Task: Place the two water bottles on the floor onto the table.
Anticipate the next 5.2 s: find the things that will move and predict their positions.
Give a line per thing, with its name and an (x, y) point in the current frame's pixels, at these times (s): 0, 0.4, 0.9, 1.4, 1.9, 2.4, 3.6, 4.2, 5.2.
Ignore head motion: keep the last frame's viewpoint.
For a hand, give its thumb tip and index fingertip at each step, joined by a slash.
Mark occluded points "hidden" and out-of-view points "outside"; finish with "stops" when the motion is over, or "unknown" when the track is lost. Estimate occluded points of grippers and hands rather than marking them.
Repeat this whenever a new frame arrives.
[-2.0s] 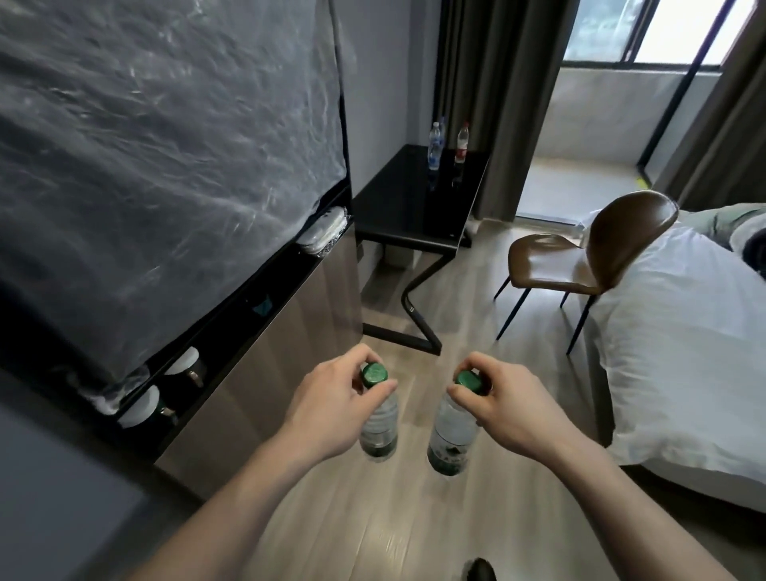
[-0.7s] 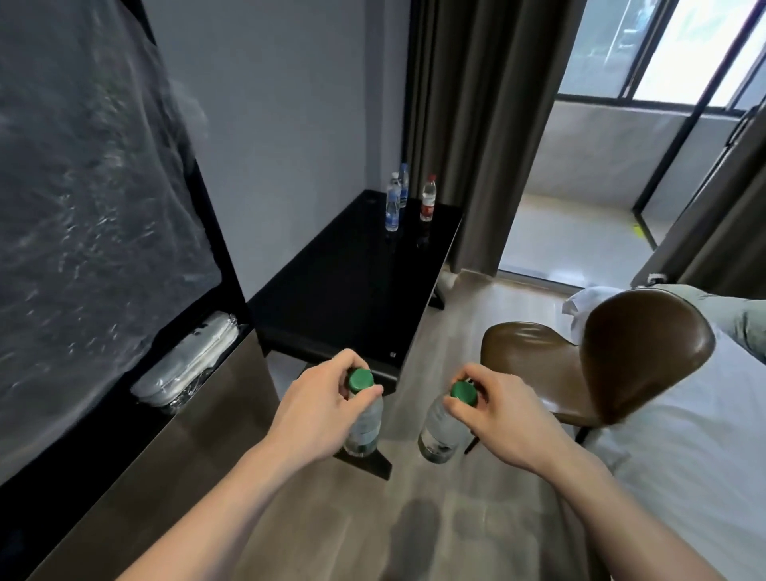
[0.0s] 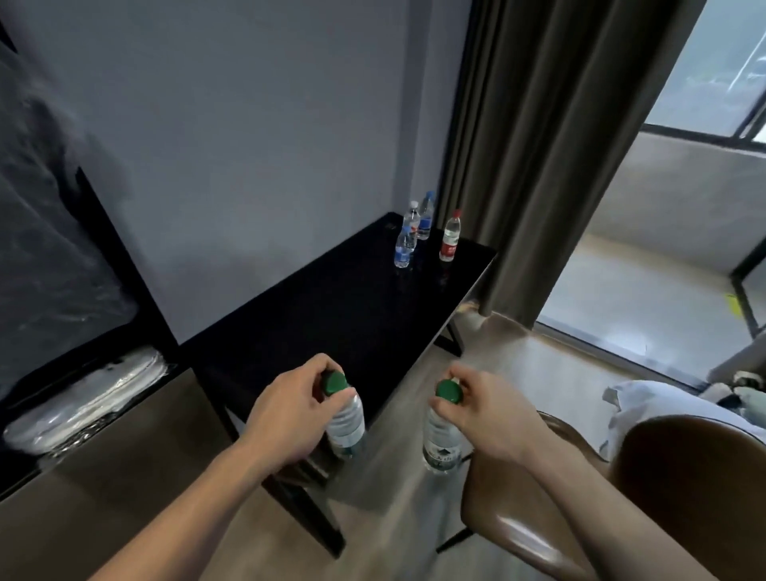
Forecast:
green-capped water bottle: (345, 422) (365, 356) (380, 290) (387, 276) (396, 268) (409, 261) (440, 244) stops
green-capped water bottle: (443, 432) (452, 328) (450, 255) (453, 227) (458, 220) (463, 220) (473, 207) (469, 202) (458, 197)
left hand: (355, 389)/(341, 385) (382, 311)/(370, 312) (394, 252)/(383, 253) (400, 241)/(393, 241) (406, 233)/(401, 234) (420, 231)/(415, 229) (451, 217)/(445, 216) (436, 225)/(426, 216) (381, 254)/(366, 247)
right hand: (433, 401)/(452, 400) (444, 313)/(457, 315) (449, 254)/(459, 253) (445, 236)/(449, 235) (446, 230)/(449, 228) (454, 226)/(456, 224) (463, 218)/(462, 216) (456, 208)/(451, 207) (398, 237)/(380, 232)

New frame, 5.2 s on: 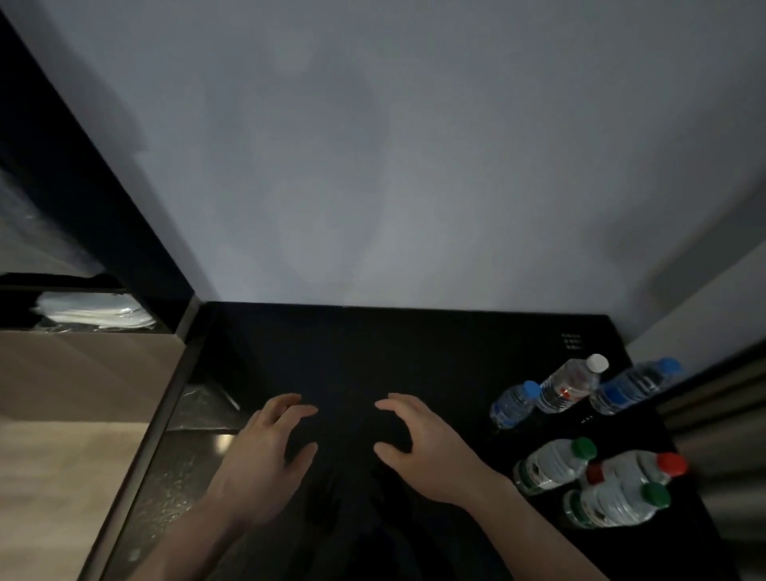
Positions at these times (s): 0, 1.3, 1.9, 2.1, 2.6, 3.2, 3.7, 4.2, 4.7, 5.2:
left hand: (314, 444)/(317, 406) outside outside outside outside outside outside outside outside outside
right hand: (376, 444)/(375, 399) outside outside outside outside outside outside outside outside outside

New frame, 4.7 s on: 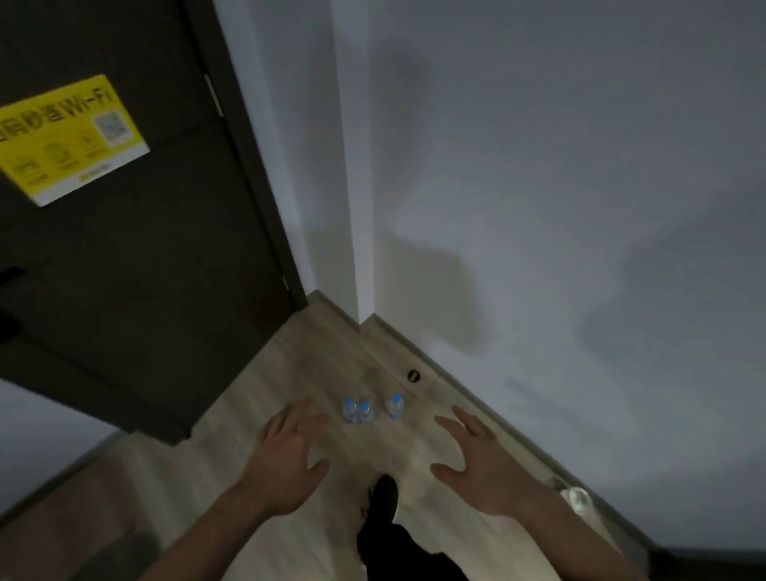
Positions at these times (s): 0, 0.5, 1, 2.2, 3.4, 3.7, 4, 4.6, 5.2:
blue-capped water bottle: (349, 411) (349, 411) (349, 411) (344, 396) (392, 434) outside outside outside hidden
blue-capped water bottle: (365, 413) (365, 413) (365, 413) (367, 411) (401, 542) outside outside hidden hidden
left hand: (331, 460)/(327, 413) (311, 370)/(315, 341) (314, 363)/(323, 357) (339, 390)/(349, 378) (383, 442)/(383, 418) outside outside unknown
right hand: (431, 467)/(435, 415) (379, 372)/(389, 343) (357, 373)/(366, 362) (361, 398)/(362, 395) (376, 558)/(379, 541) outside outside unknown

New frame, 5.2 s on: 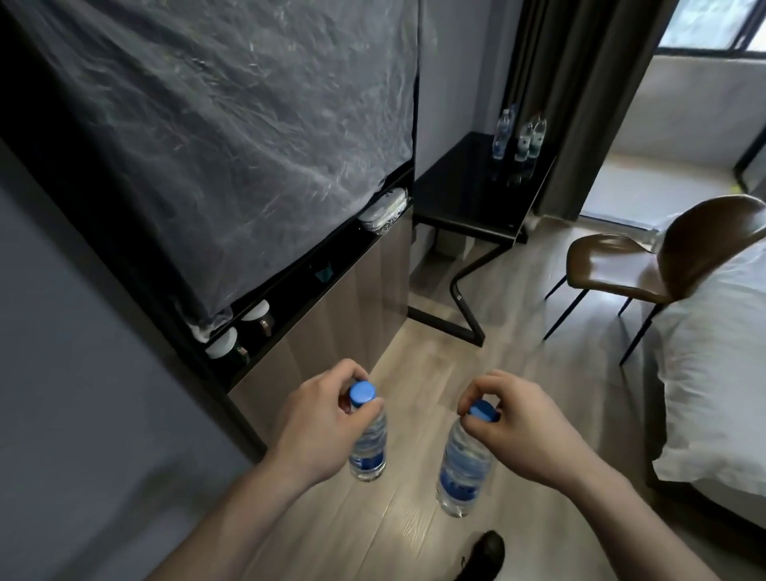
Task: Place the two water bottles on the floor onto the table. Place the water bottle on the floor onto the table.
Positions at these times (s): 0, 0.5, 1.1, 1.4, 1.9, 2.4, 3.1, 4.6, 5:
blue-capped water bottle: (367, 436) (440, 301) (474, 226) (499, 198) (522, 183) (509, 182) (497, 175) (498, 155) (497, 156)
blue-capped water bottle: (467, 462) (518, 295) (536, 225) (553, 204) (575, 178) (558, 166) (533, 160) (521, 153) (521, 153)
left hand: (383, 398)/(364, 389) (465, 253)/(449, 250) (495, 182)/(487, 179) (520, 154)/(512, 151) (545, 141)/(537, 139) (533, 141)/(526, 139) (515, 139)/(510, 136) (511, 129)/(504, 124) (520, 145)/(511, 144)
right hand: (465, 417)/(464, 416) (527, 257)/(527, 254) (544, 189)/(544, 182) (563, 167)/(562, 160) (588, 146)/(584, 141) (570, 136)/(568, 131) (541, 133)/(539, 128) (528, 129)/(521, 125) (527, 145)/(514, 138)

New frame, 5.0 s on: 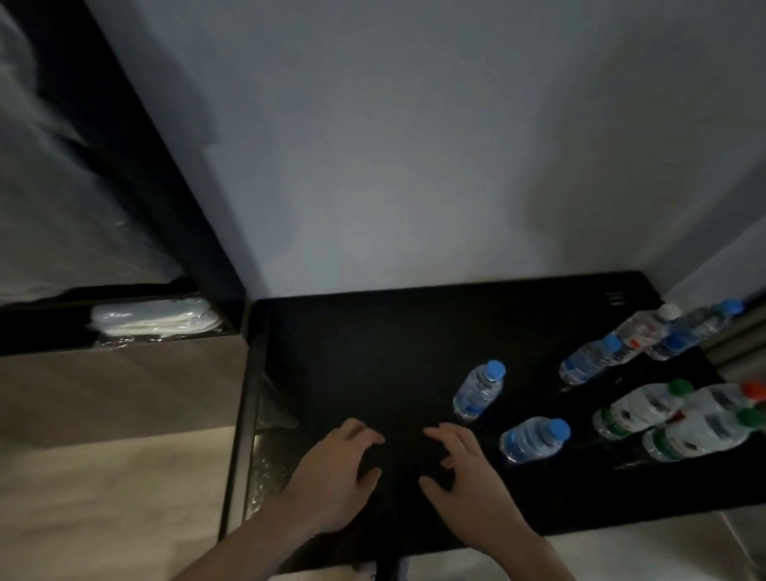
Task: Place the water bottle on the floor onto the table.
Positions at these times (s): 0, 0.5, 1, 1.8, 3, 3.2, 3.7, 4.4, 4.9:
left hand: (378, 465)/(384, 434) outside/(36, 537) outside outside outside outside outside outside outside
right hand: (412, 481)/(415, 426) (114, 550)/(128, 475) outside outside outside outside outside outside outside

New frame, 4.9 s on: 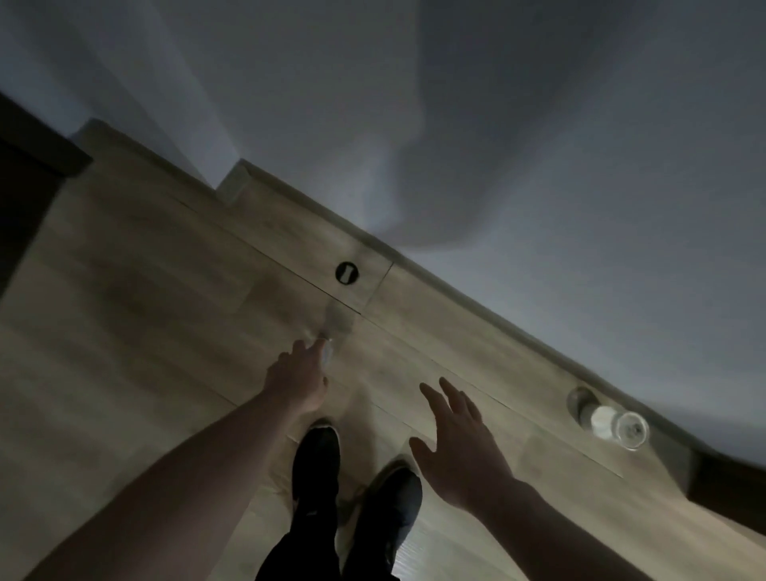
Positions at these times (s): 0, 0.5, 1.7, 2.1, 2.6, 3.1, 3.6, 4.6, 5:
blue-capped water bottle: (323, 352) (319, 403) hidden hidden hidden hidden hidden hidden hidden
left hand: (326, 374)/(322, 343) (330, 413)/(313, 392) unknown
right hand: (409, 436)/(423, 376) (461, 497)/(470, 419) unknown

